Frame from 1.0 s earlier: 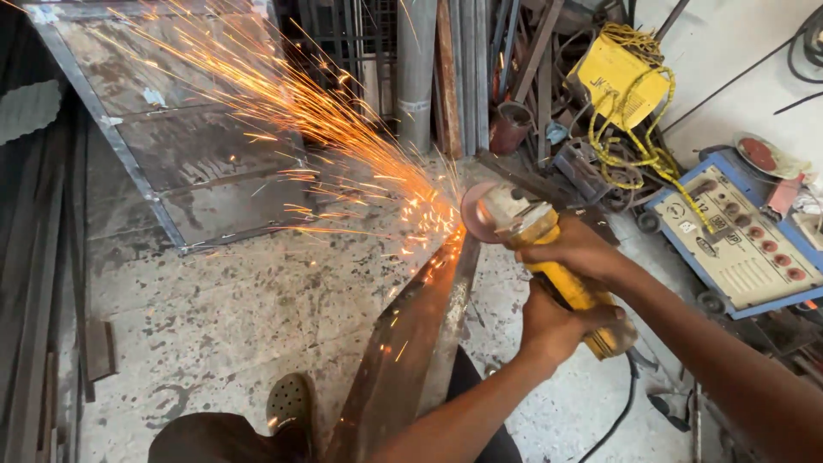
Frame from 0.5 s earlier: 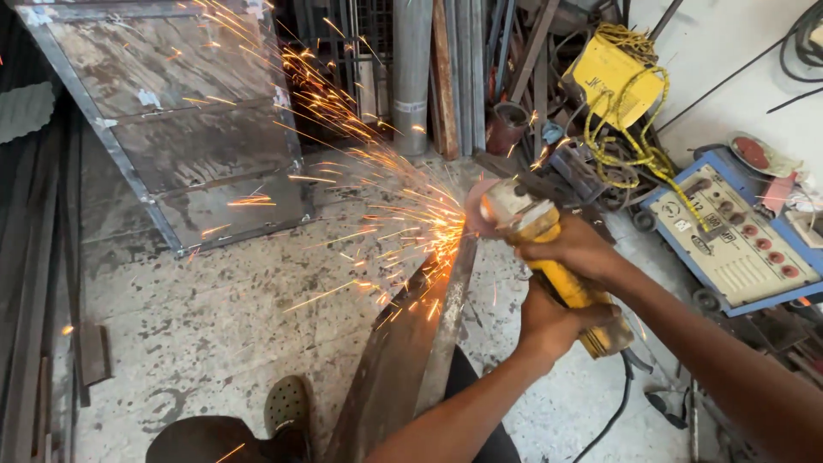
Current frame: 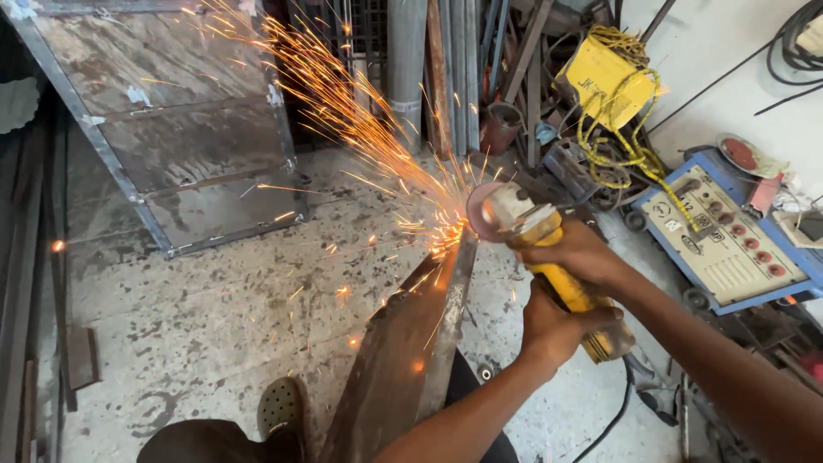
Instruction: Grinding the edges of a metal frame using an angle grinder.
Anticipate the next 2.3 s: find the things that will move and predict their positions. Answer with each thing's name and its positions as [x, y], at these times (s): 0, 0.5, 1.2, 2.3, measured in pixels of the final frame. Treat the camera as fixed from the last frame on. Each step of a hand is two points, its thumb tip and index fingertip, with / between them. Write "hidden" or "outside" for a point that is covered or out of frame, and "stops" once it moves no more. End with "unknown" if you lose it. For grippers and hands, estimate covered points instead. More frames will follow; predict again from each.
yellow angle grinder: [550, 262] [566, 265] [573, 261] [573, 257]
left hand: [618, 318]/[577, 281] [626, 315]/[589, 283] [625, 283]/[601, 263] [616, 276]/[599, 271]
right hand: [525, 261]/[518, 247] [533, 251]/[530, 247] [528, 223]/[527, 230] [528, 215]/[532, 228]

